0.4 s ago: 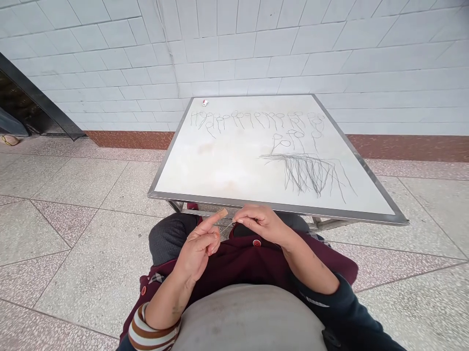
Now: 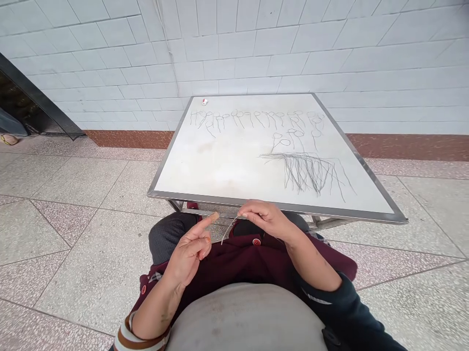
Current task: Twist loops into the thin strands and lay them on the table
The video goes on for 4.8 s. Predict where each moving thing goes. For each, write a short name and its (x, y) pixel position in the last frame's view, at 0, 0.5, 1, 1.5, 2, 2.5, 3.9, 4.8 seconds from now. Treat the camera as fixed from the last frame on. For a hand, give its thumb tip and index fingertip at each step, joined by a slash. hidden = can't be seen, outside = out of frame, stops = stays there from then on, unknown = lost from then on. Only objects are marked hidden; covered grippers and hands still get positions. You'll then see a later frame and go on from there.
thin wire strand: (232, 223) (226, 222) (225, 224) (228, 222) (224, 227) (227, 227) (234, 228) (236, 232)
left hand: (209, 236)/(213, 215) (221, 222)/(224, 207) (219, 229)/(220, 210) (202, 236)/(204, 215) (224, 225)/(222, 203) (219, 229)/(220, 204) (216, 221)/(215, 197) (221, 223)/(221, 198)
right hand: (246, 213)/(238, 218) (235, 220)/(228, 222) (232, 220)/(227, 224) (239, 214)/(234, 218) (228, 226)/(223, 227) (233, 226)/(226, 227) (232, 215)/(224, 215) (228, 218)/(229, 221)

